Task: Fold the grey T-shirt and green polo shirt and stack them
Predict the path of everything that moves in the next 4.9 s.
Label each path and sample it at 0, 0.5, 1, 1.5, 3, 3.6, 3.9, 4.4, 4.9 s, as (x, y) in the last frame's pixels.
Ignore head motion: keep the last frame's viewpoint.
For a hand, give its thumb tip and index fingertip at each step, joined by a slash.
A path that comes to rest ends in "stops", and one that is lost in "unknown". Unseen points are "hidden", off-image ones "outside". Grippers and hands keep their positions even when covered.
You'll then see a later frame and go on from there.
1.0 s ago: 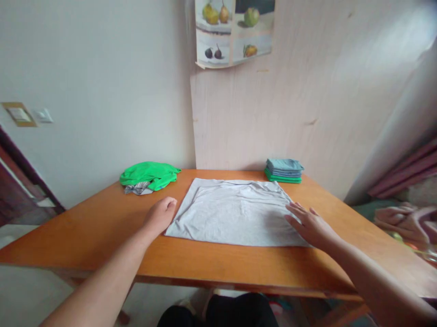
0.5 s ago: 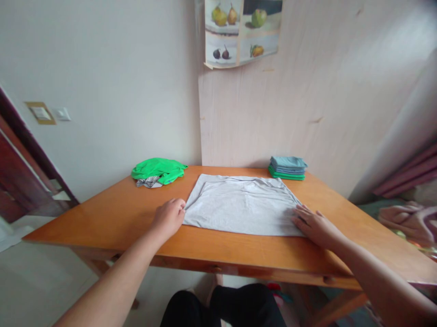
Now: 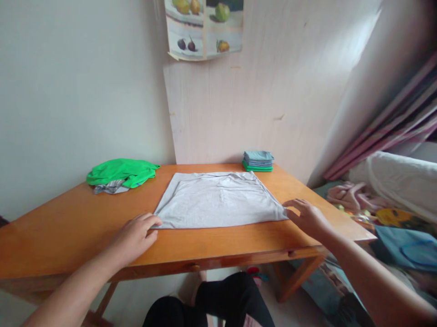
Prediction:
left hand: (155, 231)/(160, 229) (154, 229)/(159, 229) (149, 228)/(147, 232) (158, 212)/(156, 213) (200, 213)/(194, 201) (173, 196)/(174, 192) (148, 208)/(147, 213) (154, 213)/(151, 214) (164, 204)/(166, 198)
right hand: (287, 211)/(282, 209) (288, 219)/(283, 220) (292, 216)/(290, 219) (279, 203)/(277, 204) (248, 214)/(246, 202) (282, 204)/(283, 208) (282, 202)/(281, 203) (280, 204)/(281, 205) (285, 194)/(283, 195)

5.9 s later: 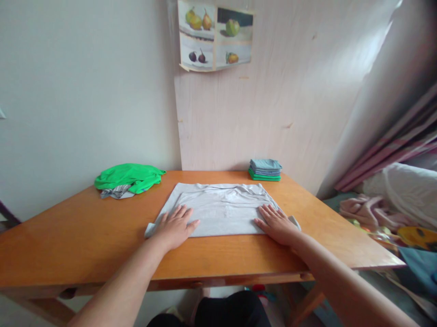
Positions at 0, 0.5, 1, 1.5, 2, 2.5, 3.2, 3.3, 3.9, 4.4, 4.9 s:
grey T-shirt: (222, 210) (222, 210) (222, 210) (222, 210) (224, 212) (224, 209) (220, 209) (218, 208) (216, 197) (219, 197) (220, 195)
left hand: (197, 222)/(192, 209) (194, 225)/(189, 211) (182, 224)/(180, 212) (164, 239)/(170, 234) (166, 240)/(172, 234) (160, 236)/(169, 231) (161, 217)/(164, 218) (163, 210)/(166, 212) (178, 190)/(179, 193) stops
right hand: (256, 220)/(258, 208) (261, 222)/(260, 211) (275, 221)/(273, 209) (290, 234)/(283, 223) (290, 230)/(283, 230) (287, 222)/(287, 225) (281, 205)/(280, 210) (277, 200)/(275, 205) (260, 187)/(261, 190) stops

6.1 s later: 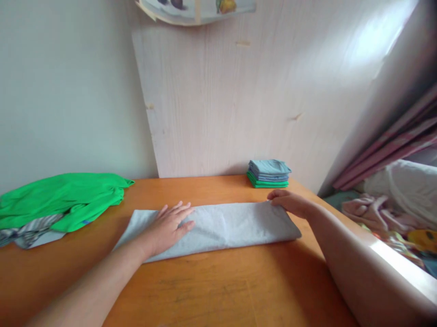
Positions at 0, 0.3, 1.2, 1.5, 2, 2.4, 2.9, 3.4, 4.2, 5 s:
grey T-shirt: (220, 228) (218, 227) (211, 276) (211, 276) (211, 276) (204, 270) (210, 277) (210, 272) stops
left hand: (192, 223)/(194, 208) (193, 229)/(193, 210) (182, 273)/(184, 236) (208, 274)/(205, 235) (231, 288)/(222, 245) (231, 290)/(222, 245) (212, 243)/(213, 233) (217, 233)/(219, 234) (217, 228)/(219, 227) (215, 228)/(217, 227)
right hand: (273, 205)/(268, 201) (272, 200)/(273, 200) (257, 233)/(255, 216) (243, 250)/(238, 225) (258, 233)/(251, 218) (287, 228)/(283, 224) (283, 229)/(280, 226) (283, 229)/(281, 226) (280, 222)/(276, 219) (261, 237)/(258, 218)

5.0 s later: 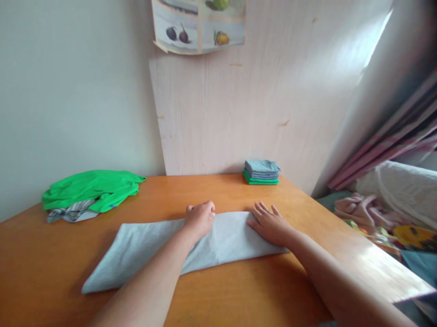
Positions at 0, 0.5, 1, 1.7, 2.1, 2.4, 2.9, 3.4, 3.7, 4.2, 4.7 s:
left hand: (212, 214)/(214, 213) (213, 214)/(214, 212) (187, 217)/(183, 220) (179, 219)/(170, 222) (185, 223)/(184, 222) (184, 233)/(182, 219) (164, 235)/(162, 218) (155, 244)/(150, 224) (162, 238)/(156, 220) (191, 250)/(186, 222) (219, 247)/(212, 220)
right hand: (249, 221)/(249, 208) (214, 236)/(215, 217) (211, 239)/(211, 220) stops

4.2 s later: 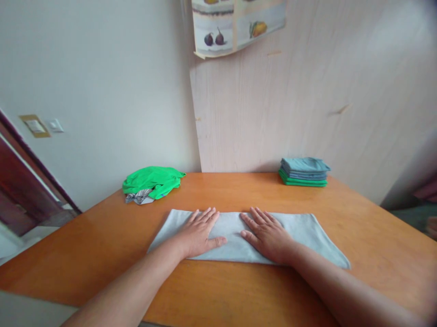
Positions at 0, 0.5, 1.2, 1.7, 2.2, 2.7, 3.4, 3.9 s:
left hand: (225, 240)/(219, 214) (251, 243)/(244, 216) stops
right hand: (242, 234)/(243, 216) (243, 234)/(243, 215) (253, 231)/(258, 210) (280, 230)/(289, 213) (288, 227)/(296, 212) (276, 224)/(283, 209) (241, 229)/(243, 212) (239, 232)/(242, 212)

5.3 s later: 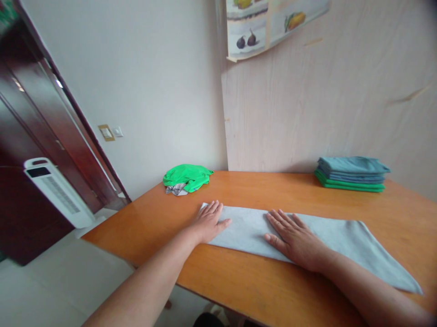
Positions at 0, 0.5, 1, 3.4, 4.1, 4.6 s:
grey T-shirt: (268, 234) (268, 234) (268, 234) (287, 236) (302, 236) (302, 235)
left hand: (229, 221)/(222, 206) (220, 216)/(212, 203) (200, 205)/(196, 211) (221, 197)/(221, 199) (252, 214)/(250, 208) (254, 221)/(255, 215)

